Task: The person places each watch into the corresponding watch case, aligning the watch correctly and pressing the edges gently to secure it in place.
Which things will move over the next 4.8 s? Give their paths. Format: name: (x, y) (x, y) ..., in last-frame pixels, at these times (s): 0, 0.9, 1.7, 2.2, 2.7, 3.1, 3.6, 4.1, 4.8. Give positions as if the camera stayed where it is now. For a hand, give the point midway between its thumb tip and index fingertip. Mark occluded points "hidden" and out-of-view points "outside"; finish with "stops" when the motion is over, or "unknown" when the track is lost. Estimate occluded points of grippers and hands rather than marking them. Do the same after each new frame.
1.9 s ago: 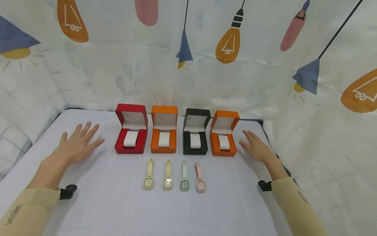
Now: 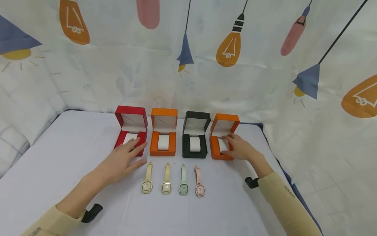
left hand: (138, 155) (147, 165) (149, 168) (147, 168) (143, 165) (141, 168) (141, 173) (142, 176) (141, 181)

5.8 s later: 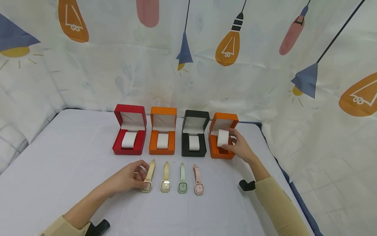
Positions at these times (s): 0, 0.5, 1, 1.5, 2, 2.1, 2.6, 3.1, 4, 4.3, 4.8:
cream-gold wristwatch: (147, 184) (149, 177) (148, 171) (151, 166) (157, 164) (158, 164) (164, 162) (170, 160) (175, 161) stops
white watch pillow: (223, 138) (221, 136) (216, 138) (209, 141) (201, 144) (200, 145) (194, 150) (188, 154) (185, 159) stops
left hand: (142, 180) (142, 175) (142, 168) (144, 164) (148, 162) (150, 162) (156, 160) (162, 157) (168, 158) (169, 159) (171, 160)
right hand: (219, 138) (217, 136) (212, 138) (205, 140) (198, 144) (197, 145) (190, 149) (184, 153) (180, 158) stops

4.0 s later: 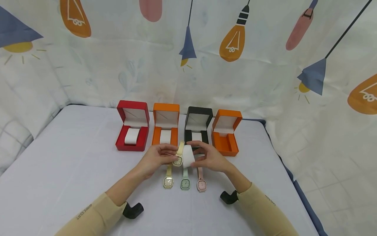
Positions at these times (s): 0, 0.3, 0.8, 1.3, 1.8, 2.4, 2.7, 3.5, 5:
cream-gold wristwatch: (178, 159) (179, 160) (180, 158) (182, 157) (181, 155) (182, 152) (182, 152) (182, 151) (180, 157)

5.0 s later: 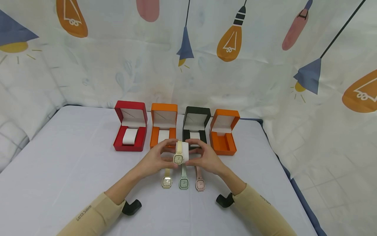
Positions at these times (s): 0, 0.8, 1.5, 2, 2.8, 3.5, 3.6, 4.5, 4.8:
cream-gold wristwatch: (178, 157) (178, 157) (181, 156) (181, 154) (181, 151) (183, 150) (183, 150) (199, 147) (205, 146)
white watch pillow: (183, 151) (183, 152) (182, 151) (182, 150) (182, 149) (183, 150) (183, 150) (198, 148) (204, 146)
left hand: (172, 154) (173, 154) (174, 153) (176, 156) (177, 152) stops
right hand: (180, 153) (179, 155) (178, 154) (179, 152) (178, 152) (180, 152) (181, 151) (195, 148) (202, 146)

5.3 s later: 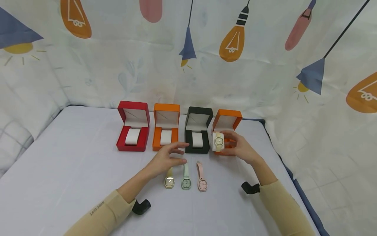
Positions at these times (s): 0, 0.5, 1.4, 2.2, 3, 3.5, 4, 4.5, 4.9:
cream-gold wristwatch: (219, 142) (226, 139) (227, 139) stops
white watch pillow: (218, 142) (225, 140) (226, 141) (226, 142) stops
left hand: (181, 155) (181, 155) (181, 157) (186, 155) (203, 143) (215, 132) (219, 125) (221, 125) (221, 122)
right hand: (215, 142) (223, 140) (224, 140) (223, 143) (234, 131) (238, 112) (230, 110) (229, 114) (229, 115)

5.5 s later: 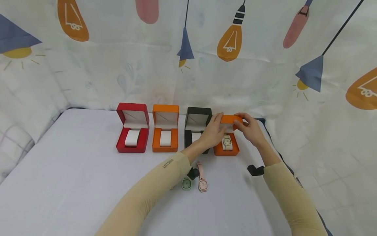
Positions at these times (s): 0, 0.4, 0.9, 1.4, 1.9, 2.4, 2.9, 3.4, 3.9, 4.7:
left hand: (220, 119) (221, 120) (222, 124) (223, 130) (223, 133) (221, 141) (221, 142) (217, 144) (208, 147) (186, 153)
right hand: (230, 118) (230, 121) (231, 126) (231, 130) (230, 133) (228, 141) (227, 142) (226, 140) (218, 137) (199, 137)

